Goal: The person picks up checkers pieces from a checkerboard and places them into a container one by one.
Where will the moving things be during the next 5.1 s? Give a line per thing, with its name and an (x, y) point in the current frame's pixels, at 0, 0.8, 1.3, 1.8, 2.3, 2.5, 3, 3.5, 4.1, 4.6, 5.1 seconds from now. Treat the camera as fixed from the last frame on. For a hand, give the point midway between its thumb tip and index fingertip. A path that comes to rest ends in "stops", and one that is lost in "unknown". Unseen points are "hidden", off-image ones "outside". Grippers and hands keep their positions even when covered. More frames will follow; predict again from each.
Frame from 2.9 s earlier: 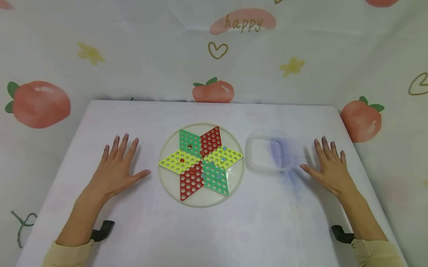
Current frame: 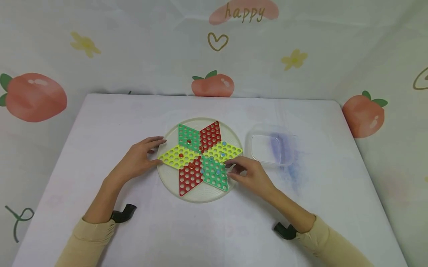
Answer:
light blue marble: (218, 172) (218, 172) (218, 172) (222, 169) (228, 163) (238, 155) (252, 144) (263, 137) (260, 139) (256, 142) (256, 143)
right hand: (224, 172) (215, 175) (215, 175) (218, 172) (225, 166) (235, 158) (251, 146) (261, 138) (258, 139) (255, 144) (255, 145)

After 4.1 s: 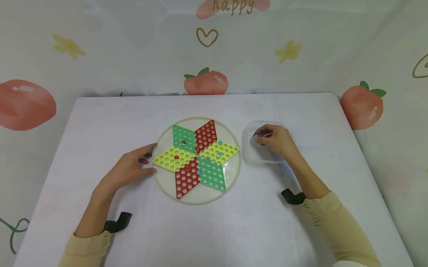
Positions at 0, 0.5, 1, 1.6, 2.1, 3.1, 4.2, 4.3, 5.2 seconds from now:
right hand: (255, 137) (252, 142) (252, 143) (256, 138) (255, 138) (235, 147) (221, 153) stops

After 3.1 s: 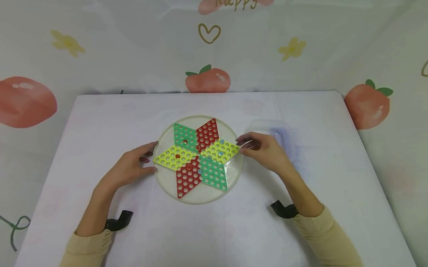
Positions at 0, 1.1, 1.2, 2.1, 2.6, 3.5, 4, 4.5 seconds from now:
light blue marble: (221, 154) (221, 154) (221, 154) (221, 153) (221, 153) (221, 153) (225, 148) (236, 139)
right hand: (237, 147) (222, 152) (222, 153) (220, 152) (219, 154) (219, 154) (224, 149) (235, 141)

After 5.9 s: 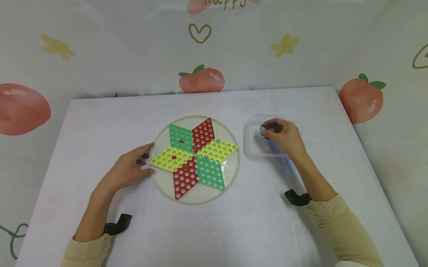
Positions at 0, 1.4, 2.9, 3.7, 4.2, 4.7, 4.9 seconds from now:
light blue marble: (263, 129) (254, 137) hidden hidden hidden (259, 136) (259, 136)
right hand: (261, 129) (253, 139) (252, 130) (233, 133) (222, 134) (217, 136) (217, 138)

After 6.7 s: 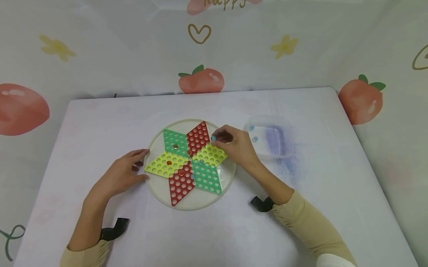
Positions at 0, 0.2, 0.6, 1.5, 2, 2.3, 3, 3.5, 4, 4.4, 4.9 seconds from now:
light blue marble: (213, 139) (217, 136) (229, 131) (261, 127) (264, 127) (263, 127) (256, 131) (255, 133) (254, 134) (254, 139) (254, 139)
right hand: (211, 140) (214, 138) (227, 133) (259, 128) (262, 128) (261, 128) (256, 132) (254, 134) (254, 135) (257, 131) (256, 128)

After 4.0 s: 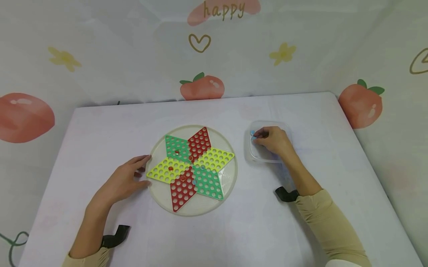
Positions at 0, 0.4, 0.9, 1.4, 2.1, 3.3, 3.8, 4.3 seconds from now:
right hand: (254, 139) (257, 136) (256, 132) (251, 131) (234, 138) (210, 156) (204, 162) (202, 167)

